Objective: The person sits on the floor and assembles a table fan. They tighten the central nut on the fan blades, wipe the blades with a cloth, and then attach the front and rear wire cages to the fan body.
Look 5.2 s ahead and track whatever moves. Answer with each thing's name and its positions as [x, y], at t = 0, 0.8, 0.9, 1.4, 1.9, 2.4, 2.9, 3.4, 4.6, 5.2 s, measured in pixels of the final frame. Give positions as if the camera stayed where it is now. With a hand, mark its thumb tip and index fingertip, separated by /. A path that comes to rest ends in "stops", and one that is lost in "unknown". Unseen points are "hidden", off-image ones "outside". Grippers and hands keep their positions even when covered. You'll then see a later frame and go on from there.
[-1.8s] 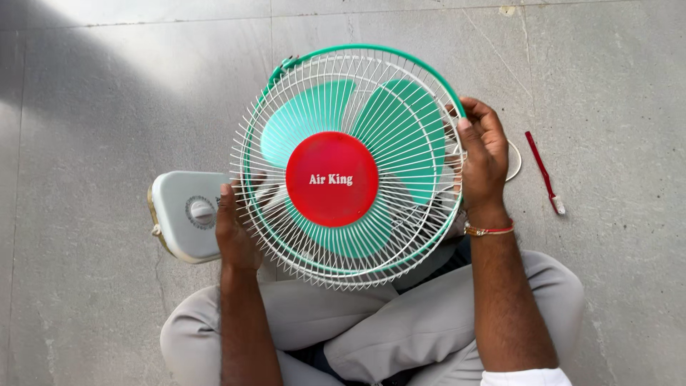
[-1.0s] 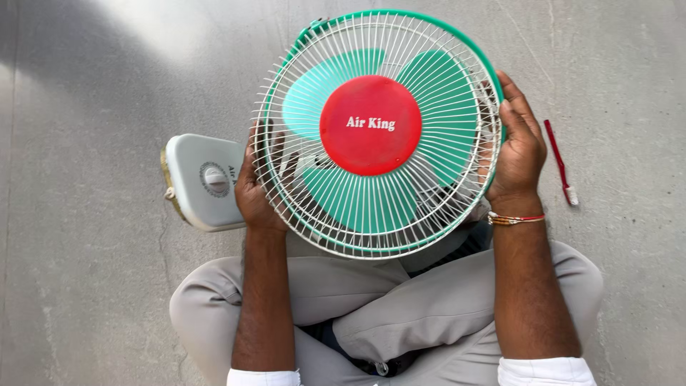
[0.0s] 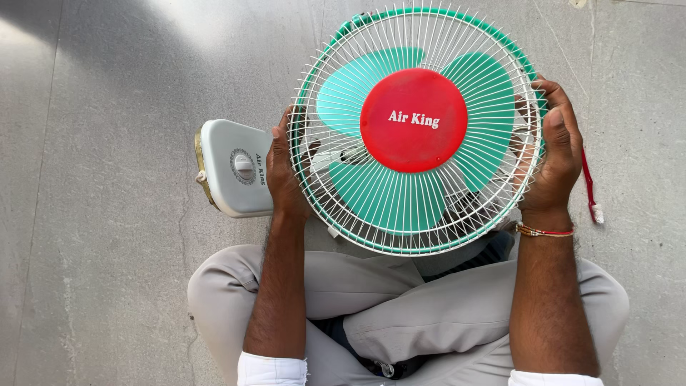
white front wire cage with red Air King cap: [414, 120] [413, 118] [411, 117] [407, 108] [413, 109] [415, 107] [412, 111] [417, 114] [411, 107] [406, 111]
left hand: [275, 134]/[294, 108] [273, 130]/[292, 107] [272, 129]/[291, 106] [272, 122]/[290, 98] [271, 124]/[291, 100] [273, 123]/[290, 97] [273, 124]/[289, 97] [275, 124]/[289, 96] [277, 121]/[301, 105] [287, 78]/[312, 78]
right hand: [557, 111]/[537, 83] [559, 111]/[538, 81] [560, 111]/[540, 78] [544, 79]/[534, 60] [503, 24]/[507, 23] [511, 24]/[507, 22] [545, 75]/[529, 57] [551, 101]/[553, 75] [557, 96]/[547, 77] [543, 97]/[536, 77]

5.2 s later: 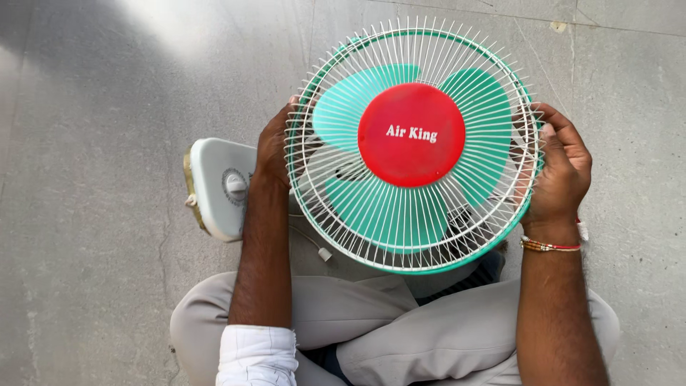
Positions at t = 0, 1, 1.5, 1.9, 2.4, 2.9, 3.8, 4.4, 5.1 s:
white front wire cage with red Air King cap: [412, 135] [405, 148] [407, 146] [412, 151] [409, 150] [412, 148] [411, 144] [413, 145] [418, 139]
left hand: [291, 99]/[315, 99] [304, 81]/[317, 96] [308, 83]/[315, 95] [290, 72]/[314, 93] [313, 79]/[327, 95] [313, 76]/[320, 93] [282, 136]/[298, 106] [289, 162]/[289, 118] [302, 154]/[301, 126]
right hand: [546, 126]/[539, 106] [551, 127]/[539, 123] [548, 124]/[541, 119] [530, 132]/[543, 121] [523, 133]/[538, 122] [536, 126]/[544, 117] [540, 118]/[533, 111] [546, 119]/[545, 110] [551, 106]/[551, 104]

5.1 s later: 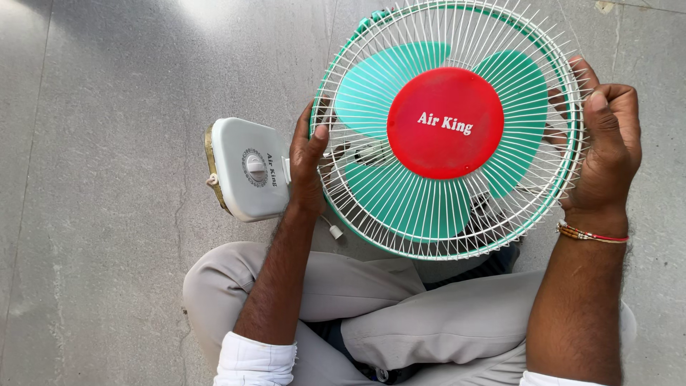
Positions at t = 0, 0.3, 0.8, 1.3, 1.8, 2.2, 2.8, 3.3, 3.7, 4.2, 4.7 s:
white front wire cage with red Air King cap: [445, 123] [447, 123] [447, 129] [454, 131] [448, 128] [444, 134] [439, 133] [452, 132] [453, 132] [453, 132] [461, 131]
left hand: [320, 131]/[319, 102] [308, 127]/[322, 98] [308, 132]/[314, 126] [317, 141]/[317, 132] [305, 122]/[320, 124] [316, 128]/[316, 108] [312, 129]/[309, 109] [341, 136]/[314, 107] [343, 136]/[316, 108] [341, 133]/[324, 108] [341, 129]/[325, 109]
right hand: [597, 95]/[595, 93] [594, 96]/[592, 93] [593, 97]/[592, 93] [595, 101]/[593, 93] [593, 102]/[595, 94] [599, 106]/[599, 120] [618, 58]/[568, 68] [505, 3]/[499, 20] outside/[496, 18] outside [372, 20]/[398, 21]

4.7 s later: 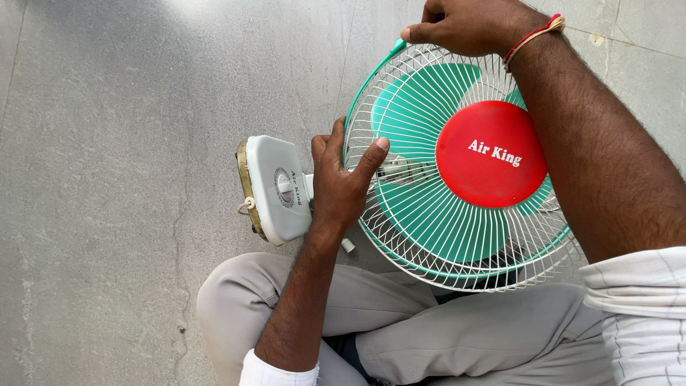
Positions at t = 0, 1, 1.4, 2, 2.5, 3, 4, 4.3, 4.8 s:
white front wire cage with red Air King cap: [491, 153] [483, 149] [481, 143] [480, 136] [482, 137] [481, 140] [480, 151] stops
left hand: [380, 146]/[352, 120] [378, 139]/[343, 111] [374, 138]/[342, 110] [357, 136]/[340, 96] [384, 145]/[358, 117] [382, 146]/[353, 117] [365, 140]/[343, 103] [371, 140]/[344, 102] [375, 141]/[344, 100]
right hand: [406, 35]/[427, 36] [650, 137]/[588, 145] [645, 129]/[593, 143] [641, 136]/[598, 124] [646, 134]/[595, 142] [630, 138]/[598, 139] [629, 155]/[604, 115] [630, 157]/[601, 116] [627, 158]/[605, 130]

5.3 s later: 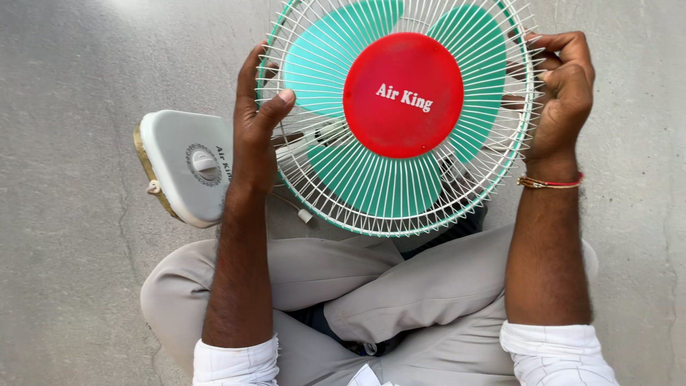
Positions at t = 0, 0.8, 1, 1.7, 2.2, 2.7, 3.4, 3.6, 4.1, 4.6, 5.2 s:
white front wire cage with red Air King cap: [403, 96] [404, 104] [402, 100] [395, 97] [390, 92] [386, 85] [388, 79] [397, 76] [382, 62] [409, 73] [416, 56]
table fan body with green blades: [381, 107] [382, 111] [379, 108] [381, 107] [378, 104] [378, 101] [381, 97] [388, 95] [374, 89] [388, 101] [389, 95]
grey-brown fringed cloth: hidden hidden hidden hidden hidden [454, 184] [454, 184] [454, 184] [454, 184] [452, 198] [412, 264]
left hand: [287, 100]/[256, 47] [286, 81]/[267, 56] [285, 78]/[263, 46] [351, 3]/outside outside outside outside [330, 2]/outside [278, 55]/[238, 58] [296, 151]/[277, 141] [305, 149]/[253, 97]
right hand: [557, 70]/[532, 58] [548, 67]/[539, 51] [546, 63]/[535, 47] [548, 60]/[537, 41] [559, 51]/[553, 41] [500, 170]/[491, 159] [517, 158]/[513, 151] [528, 159]/[517, 151] [528, 150]/[504, 155] [437, 204]/[438, 168] [440, 234]/[431, 211]

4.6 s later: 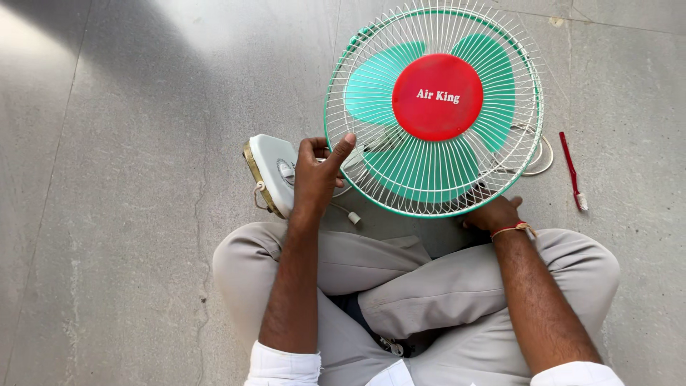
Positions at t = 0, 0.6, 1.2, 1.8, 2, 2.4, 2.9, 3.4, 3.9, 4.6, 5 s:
white front wire cage with red Air King cap: [437, 98] [443, 89] [440, 95] [443, 95] [439, 98] [440, 96] [449, 55] [361, 77] [267, 110] [210, 100] [181, 79]
table fan body with green blades: [420, 116] [421, 108] [421, 110] [425, 109] [422, 112] [423, 113] [461, 97] [449, 101] [373, 110] [377, 110] [379, 109]
grey-brown fringed cloth: [476, 206] [437, 231] [380, 72] [511, 166] [528, 185] stops
left hand: [349, 141]/[331, 145] [356, 140]/[317, 110] [366, 141]/[325, 103] [304, 150]/[259, 127] [289, 168]/[235, 147] [281, 167]/[241, 139] [307, 150]/[285, 124] [325, 134]/[315, 127] [259, 134]/[270, 127] [242, 157]/[258, 145] [282, 130]/[285, 128]
right hand: [463, 220]/[463, 189] [464, 233]/[456, 215] [418, 82]/[410, 74] [524, 131]/[524, 123] [472, 131]/[473, 122] [455, 127]/[459, 117] [531, 110]/[543, 100] [512, 128]/[541, 72] [439, 156]/[471, 70] [429, 158]/[452, 67] [445, 144]/[460, 62]

